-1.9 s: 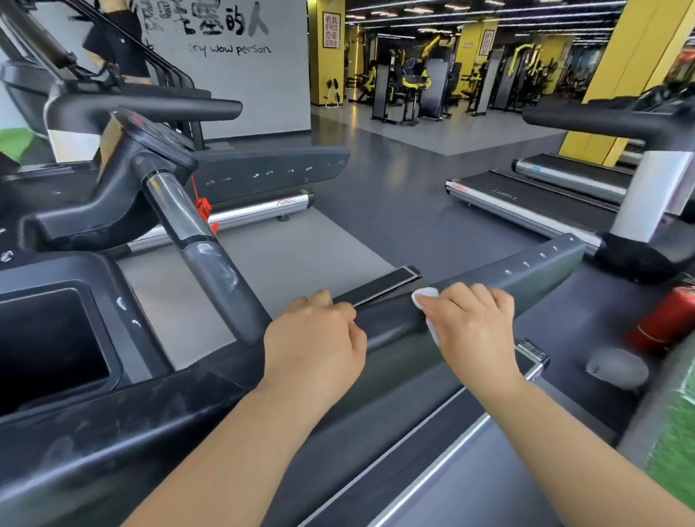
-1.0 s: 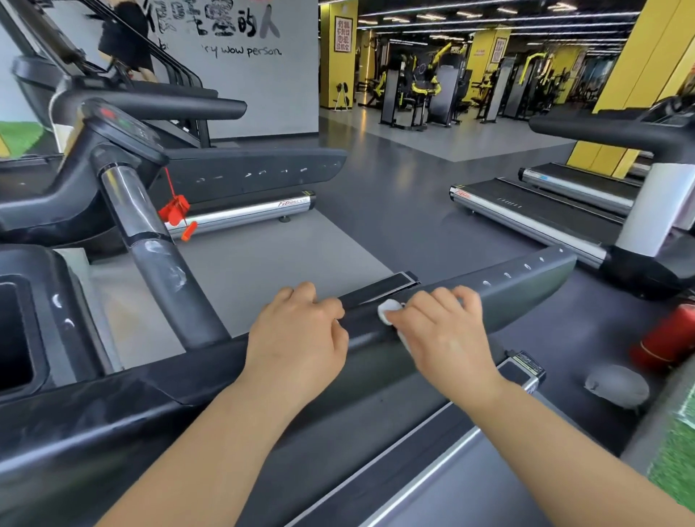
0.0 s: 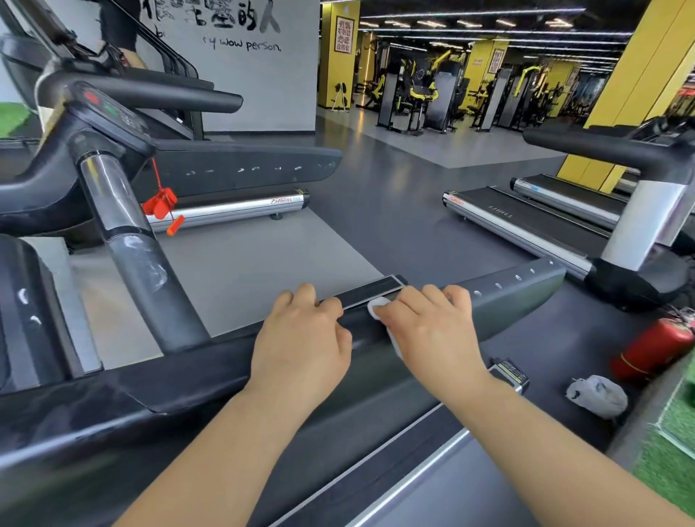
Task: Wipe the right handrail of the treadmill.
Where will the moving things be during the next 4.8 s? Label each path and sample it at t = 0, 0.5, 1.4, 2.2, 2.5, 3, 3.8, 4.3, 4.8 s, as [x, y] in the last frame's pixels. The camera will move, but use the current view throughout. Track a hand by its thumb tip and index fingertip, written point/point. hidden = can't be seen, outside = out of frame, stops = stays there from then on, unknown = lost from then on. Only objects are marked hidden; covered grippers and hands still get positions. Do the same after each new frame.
white cleaning wipe: [381, 314] [391, 313] [383, 316] [423, 304] [390, 318] [396, 318] [457, 293] [464, 307] [447, 304]
left hand: [335, 310]/[335, 302] [335, 310]/[338, 300] [328, 321]/[329, 313] [335, 304]/[336, 295] [367, 295]/[363, 288] [389, 292]/[380, 292] [401, 291]/[389, 296] [392, 288]/[383, 294] [421, 285]/[419, 277]
right hand: [403, 309]/[388, 311] [419, 310]/[400, 310] [400, 309]/[387, 309] [426, 278]/[415, 281] [402, 316]/[393, 308] [403, 302]/[398, 314] [467, 309]/[458, 298] [473, 293]/[466, 285] [455, 295]/[447, 290]

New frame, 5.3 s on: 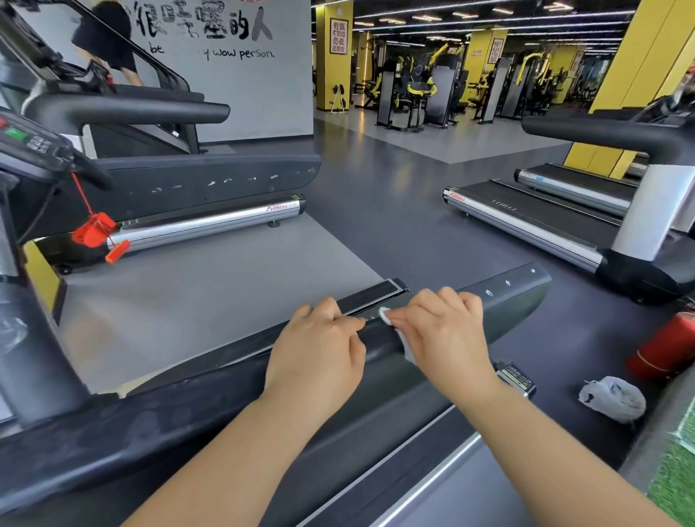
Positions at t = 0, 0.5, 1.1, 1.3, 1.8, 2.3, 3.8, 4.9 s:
white cleaning wipe: [396, 330] [403, 334] [410, 332] [451, 323] [462, 324] [446, 325] [453, 307] [480, 310]
left hand: [354, 321]/[367, 303] [356, 318]/[367, 301] [382, 325]/[379, 314] [380, 317]/[385, 298] [375, 312]/[385, 300] [372, 310]/[384, 300] [371, 311]/[380, 301] [408, 295]/[402, 298]
right hand: [397, 305]/[391, 313] [409, 316]/[401, 316] [417, 317]/[409, 312] [453, 297]/[445, 298] [467, 300]/[453, 299] [450, 297]/[440, 301] [467, 309]/[452, 305] [488, 285]/[472, 288]

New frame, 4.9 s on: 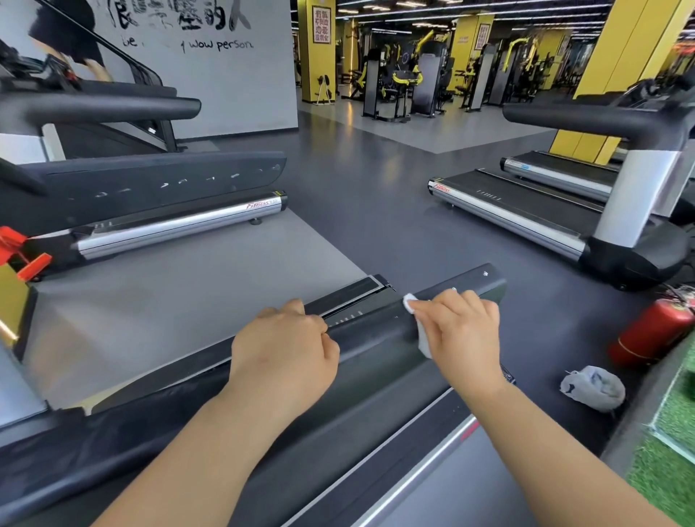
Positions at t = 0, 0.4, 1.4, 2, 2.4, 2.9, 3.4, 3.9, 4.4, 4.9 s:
white cleaning wipe: [418, 324] [383, 327] [383, 336] [394, 324] [437, 300] [442, 314] [446, 315] [433, 314] [440, 317] [444, 314]
left hand: [328, 314]/[329, 314] [345, 311]/[343, 300] [369, 310]/[372, 298] [375, 302]/[380, 292] [376, 305]/[381, 289] [367, 330]/[367, 339] [393, 315]/[387, 335] [390, 315]/[393, 326] [385, 311]/[392, 323] [385, 307]/[390, 324]
right hand: [425, 296]/[411, 298] [387, 305]/[373, 307] [388, 323]/[381, 314] [394, 297]/[383, 299] [441, 274]/[429, 279] [449, 291]/[433, 289] [449, 293]/[439, 291] [434, 290]/[426, 290] [444, 293]/[433, 294] [450, 287]/[436, 289]

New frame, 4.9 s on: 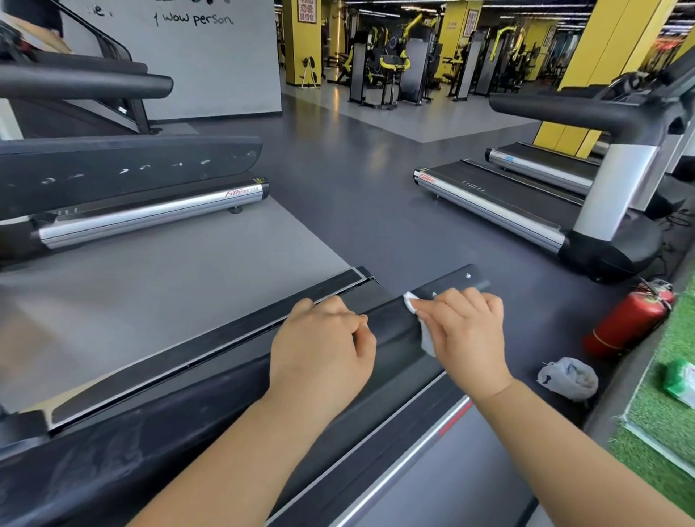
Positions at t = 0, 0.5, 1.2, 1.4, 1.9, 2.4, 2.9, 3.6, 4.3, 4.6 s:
white cleaning wipe: [421, 324] [398, 318] [434, 314] [453, 309] [462, 301] [448, 309] [444, 311] [451, 287] [438, 313] [470, 300]
left hand: [356, 319]/[361, 336] [358, 330]/[366, 338] [386, 308]/[388, 327] [394, 293]/[391, 296] [411, 292]/[402, 270] [409, 293]/[398, 269] [407, 298]/[393, 289] [402, 280]/[395, 285] [415, 268]/[407, 273] [435, 277]/[426, 265]
right hand: [429, 294]/[414, 295] [395, 288]/[387, 301] [441, 287]/[428, 289] [461, 285]/[444, 281] [467, 278]/[451, 281] [450, 284]/[446, 286] [444, 281]/[440, 292] [455, 262]/[447, 274] [441, 295]/[432, 296] [475, 280]/[465, 286]

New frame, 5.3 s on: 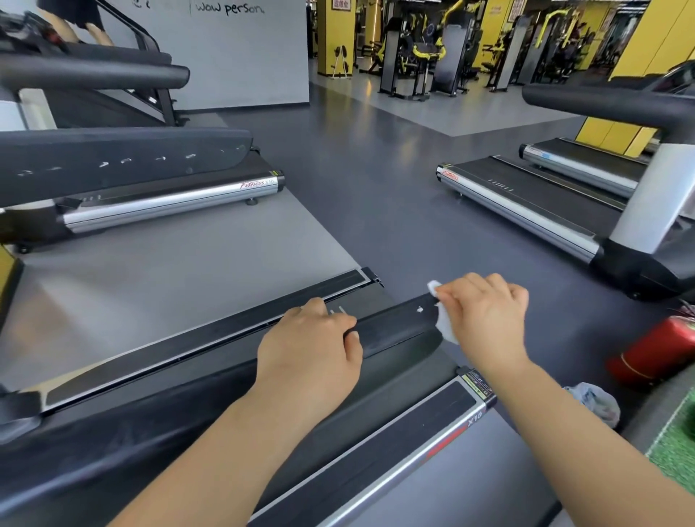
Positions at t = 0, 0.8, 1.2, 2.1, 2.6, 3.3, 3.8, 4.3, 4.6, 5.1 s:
white cleaning wipe: [443, 314] [407, 325] [434, 309] [418, 313] [436, 311] [385, 303] [450, 292] [456, 287] [444, 294] [426, 234]
left hand: [357, 313]/[362, 297] [376, 314]/[361, 297] [382, 311]/[367, 296] [390, 312]/[365, 298] [397, 325]/[366, 298] [399, 324]/[366, 295] [395, 327]/[367, 296] [423, 291]/[395, 301] [402, 283]/[403, 308] [435, 225]/[427, 231]
right hand: [450, 289]/[446, 300] [411, 294]/[403, 300] [442, 279]/[437, 290] [423, 289]/[424, 301] [441, 286]/[434, 298] [393, 312]/[378, 295] [452, 286]/[441, 275] [447, 282]/[442, 268] [438, 288]/[430, 280] [425, 226]/[423, 230]

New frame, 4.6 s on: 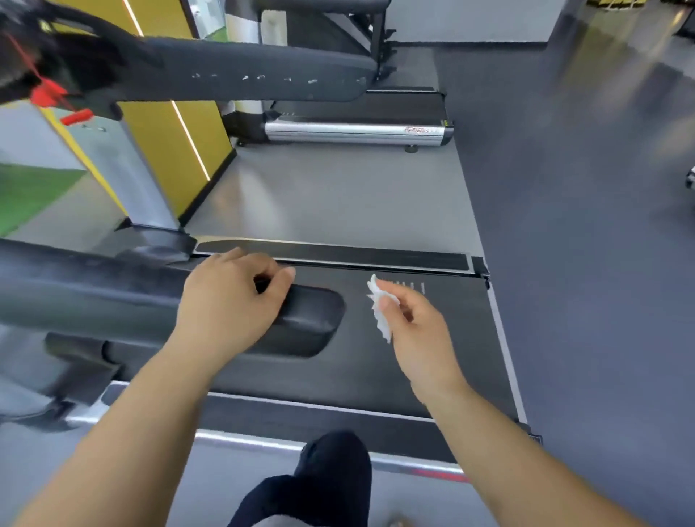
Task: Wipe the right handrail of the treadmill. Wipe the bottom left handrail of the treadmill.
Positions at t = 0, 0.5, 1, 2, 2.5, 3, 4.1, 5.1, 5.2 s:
white cleaning wipe: [381, 306] [445, 230] [450, 94] [305, 58] [241, 94] [254, 192] [277, 285] [274, 278] [268, 291]
left hand: [294, 261]/[281, 289] [457, 221]/[449, 225] [445, 80]/[441, 100] [284, 54]/[296, 56] [226, 82]/[234, 83] [268, 153]/[254, 157] [220, 318]/[229, 334] [223, 327]/[224, 341] [221, 325]/[224, 340]
right hand: [382, 296]/[367, 281] [453, 219]/[446, 224] [461, 82]/[448, 91] [300, 45]/[302, 45] [219, 89]/[219, 101] [235, 186]/[227, 204] [293, 280]/[259, 291] [294, 257]/[259, 298] [276, 273]/[250, 307]

